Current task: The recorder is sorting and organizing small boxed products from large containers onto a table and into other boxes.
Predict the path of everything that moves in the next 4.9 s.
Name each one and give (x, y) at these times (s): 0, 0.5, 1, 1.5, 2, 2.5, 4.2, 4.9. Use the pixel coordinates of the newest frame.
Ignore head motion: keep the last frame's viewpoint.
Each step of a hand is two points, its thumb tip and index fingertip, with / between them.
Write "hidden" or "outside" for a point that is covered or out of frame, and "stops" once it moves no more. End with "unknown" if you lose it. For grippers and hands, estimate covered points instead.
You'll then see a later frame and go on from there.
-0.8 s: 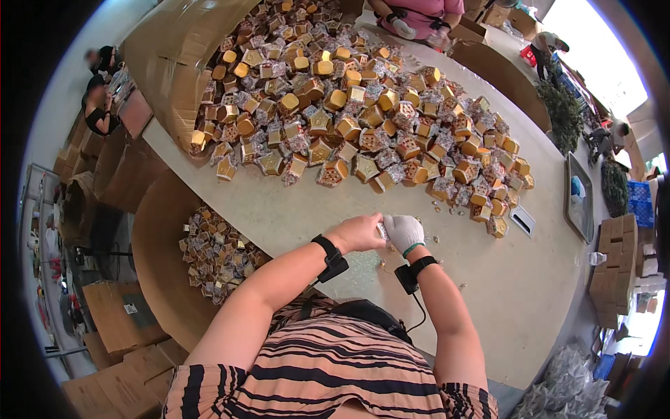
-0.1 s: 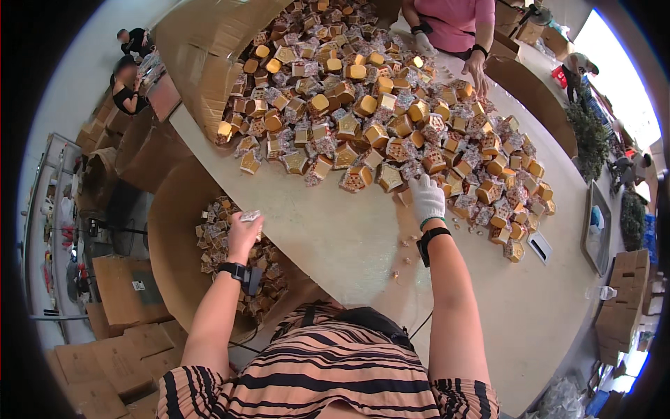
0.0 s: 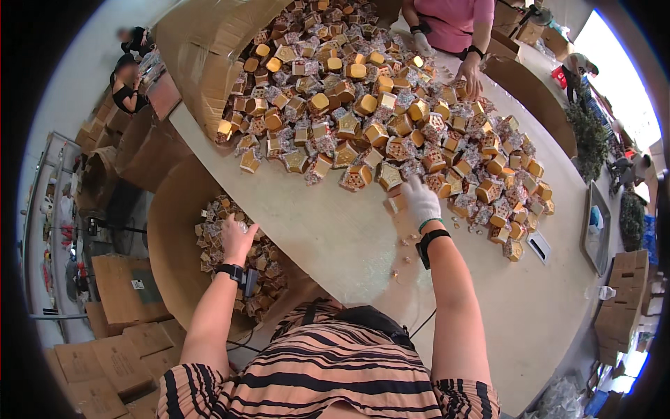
gold house-shaped ornament box: (397, 202) (377, 221) (395, 230) (271, 210) hidden hidden hidden hidden
gold house-shaped box with red pattern: hidden hidden hidden (452, 182) (395, 215) (389, 249) (387, 243) (400, 284)
gold house-shaped box with red pattern: (435, 185) (435, 185) (435, 185) (435, 185) (435, 185) (435, 185) (417, 227) (421, 263)
left hand: (258, 222)/(240, 212) (377, 234)/(374, 213) (392, 240)/(389, 223) (284, 215)/(272, 214) (374, 218)/(364, 208) (396, 230)/(405, 242) (409, 218)/(407, 215) (415, 254)/(408, 259)
right hand: (409, 201)/(407, 187) (400, 214)/(403, 209) (410, 222)/(411, 231) (434, 193)/(452, 182) (399, 227)/(408, 226) (413, 229)/(410, 231) (432, 238)/(429, 238) (435, 268)/(435, 270)

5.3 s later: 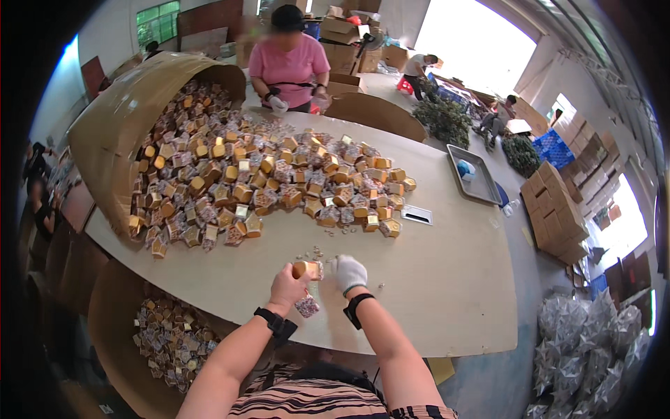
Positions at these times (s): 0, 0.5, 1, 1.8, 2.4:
gold house-shaped box with red pattern: (307, 305) (165, 334) hidden hidden hidden
gold house-shaped box with red pattern: (308, 270) (146, 314) hidden hidden hidden
left hand: (309, 273)/(294, 273) (151, 314)/(148, 317) (281, 335)/(274, 331) (481, 367)/(480, 365) (526, 406)/(523, 404)
right hand: (333, 265)/(336, 264) (355, 246)/(366, 227) (459, 397)/(456, 394) outside outside

